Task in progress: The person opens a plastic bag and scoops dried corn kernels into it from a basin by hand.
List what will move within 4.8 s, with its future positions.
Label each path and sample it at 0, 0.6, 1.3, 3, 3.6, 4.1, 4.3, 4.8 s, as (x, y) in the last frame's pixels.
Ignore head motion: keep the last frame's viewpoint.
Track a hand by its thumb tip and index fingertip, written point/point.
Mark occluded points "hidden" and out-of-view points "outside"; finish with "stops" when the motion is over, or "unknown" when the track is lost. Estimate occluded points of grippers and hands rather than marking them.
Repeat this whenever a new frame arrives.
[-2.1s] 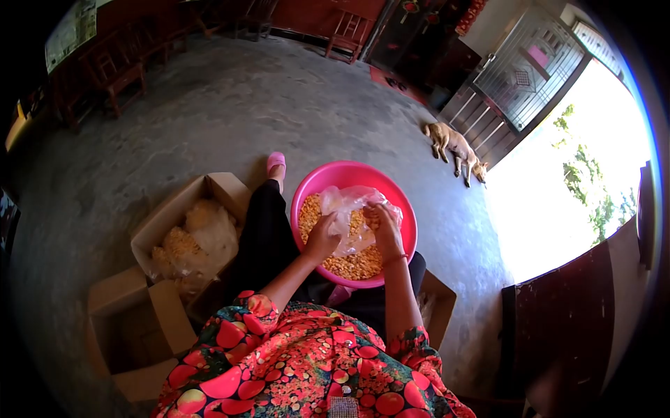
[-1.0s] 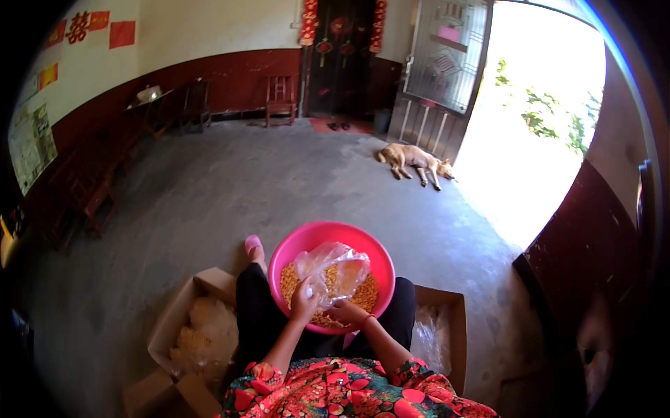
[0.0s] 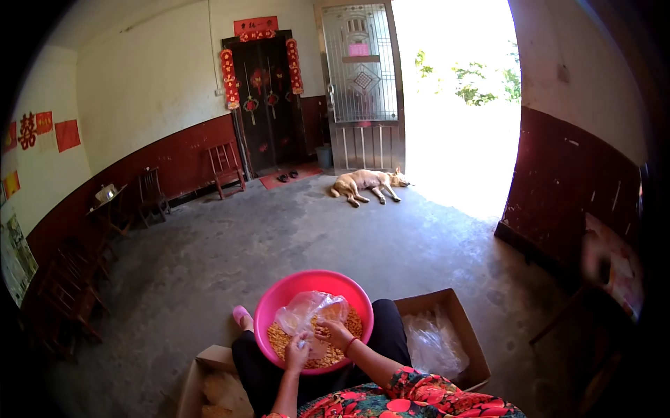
left hand: (308, 344)/(307, 335) (307, 342)/(307, 334) (308, 343)/(311, 337) (305, 342)/(306, 334) (306, 339)/(291, 328) (304, 343)/(303, 333) (307, 343)/(308, 337) (309, 345)/(310, 339)
right hand: (323, 321)/(317, 323) (328, 325)/(323, 325) (319, 346)/(321, 340) (313, 330)/(314, 323) (333, 338)/(334, 337) (333, 344)/(336, 342) (330, 355)/(332, 352) (325, 343)/(328, 344)

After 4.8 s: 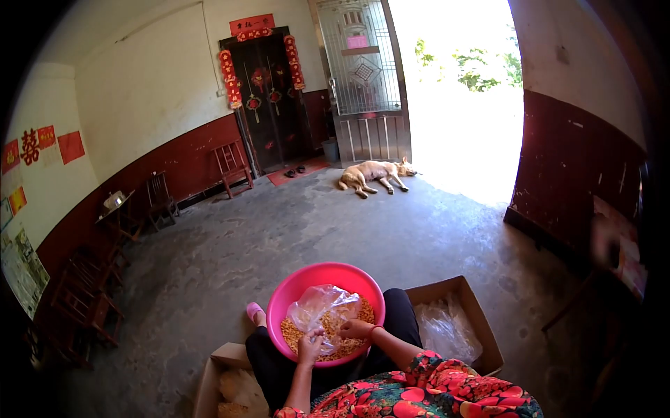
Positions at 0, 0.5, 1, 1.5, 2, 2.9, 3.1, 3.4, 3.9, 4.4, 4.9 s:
left hand: (322, 338)/(323, 331) (318, 334)/(318, 326) (317, 335)/(316, 325) (319, 335)/(319, 328) (320, 335)/(320, 329) (316, 332)/(308, 320) (317, 332)/(305, 319) (316, 334)/(306, 321) (329, 335)/(312, 319) (311, 337)/(311, 322) (313, 332)/(307, 324)
right hand: (338, 335)/(341, 336) (318, 317)/(319, 319) (347, 332)/(349, 328) (340, 344)/(344, 343) (340, 345)/(341, 344) (317, 319)/(319, 320) (314, 314)/(316, 314) (340, 339)/(342, 337) (336, 350)/(338, 346) (332, 338)/(333, 343) (332, 343)/(335, 349)

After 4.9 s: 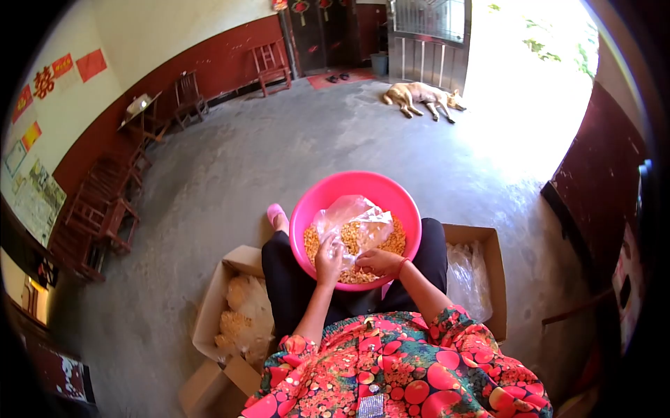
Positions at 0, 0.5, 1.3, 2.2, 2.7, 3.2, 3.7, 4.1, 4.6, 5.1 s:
right hand: (357, 264)/(358, 272) (348, 226)/(346, 227) (349, 274)/(357, 272) (352, 265)/(356, 272) (357, 230)/(355, 236) (369, 249)/(371, 254) (355, 276)/(361, 274) (358, 256)/(358, 263) (357, 261)/(358, 269) (352, 239)/(351, 243)

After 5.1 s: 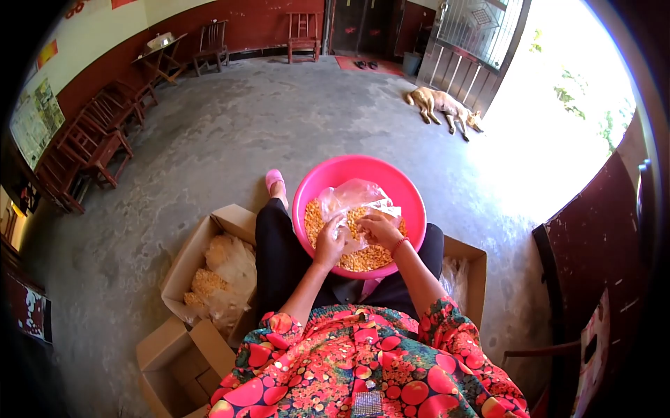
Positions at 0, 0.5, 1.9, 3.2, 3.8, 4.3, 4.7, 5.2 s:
right hand: (359, 224)/(356, 229) (365, 252)/(367, 254) (360, 245)/(358, 254) (348, 261)/(354, 260) (358, 247)/(354, 255) (366, 237)/(363, 231) (367, 221)/(362, 217) (365, 251)/(359, 242)

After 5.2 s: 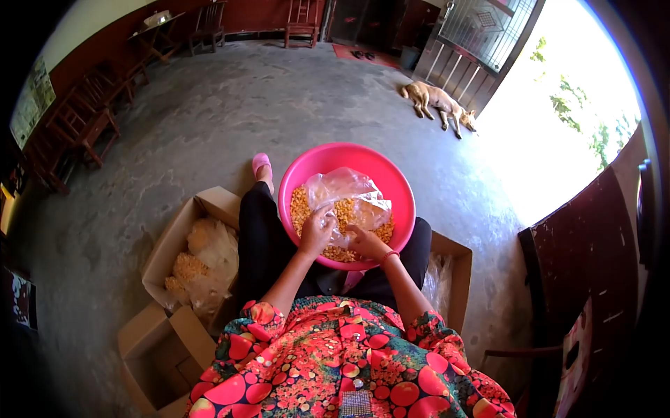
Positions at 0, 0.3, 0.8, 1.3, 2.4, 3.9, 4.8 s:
handful of dried corn kernels: hidden hidden hidden hidden (378, 228) hidden (364, 207)
left hand: (329, 219)/(332, 208) (327, 212)/(319, 199) (328, 215)/(323, 198) (328, 210)/(321, 197) (338, 227)/(339, 224) (332, 226)/(336, 212) (343, 225)/(334, 205)
right hand: (352, 242)/(346, 232) (364, 207)/(361, 202) (379, 221)/(382, 213) (329, 243)/(329, 237) (381, 216)/(377, 218) (337, 247)/(334, 245) (369, 202)/(361, 197)

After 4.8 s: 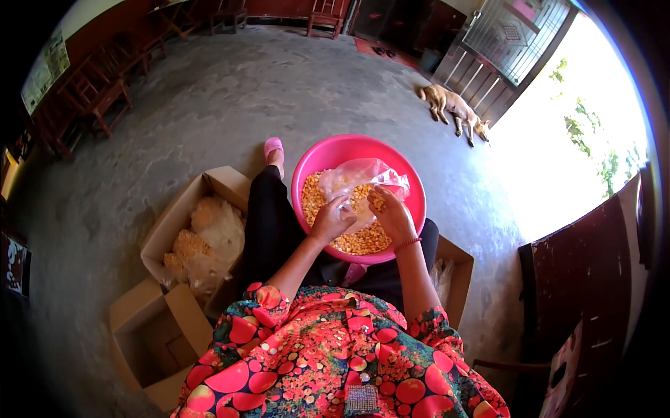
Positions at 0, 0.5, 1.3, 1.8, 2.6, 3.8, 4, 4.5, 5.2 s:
handful of dried corn kernels: (377, 202) hidden hidden (368, 238) hidden hidden (374, 231) (383, 215) hidden
right hand: (383, 196)/(375, 191) (386, 218)/(384, 220) (352, 242)/(354, 241) (365, 225)/(360, 231) (383, 185)/(376, 179) (361, 225)/(358, 232) (372, 218)/(368, 223) (388, 205)/(380, 200) (377, 225)/(371, 231)

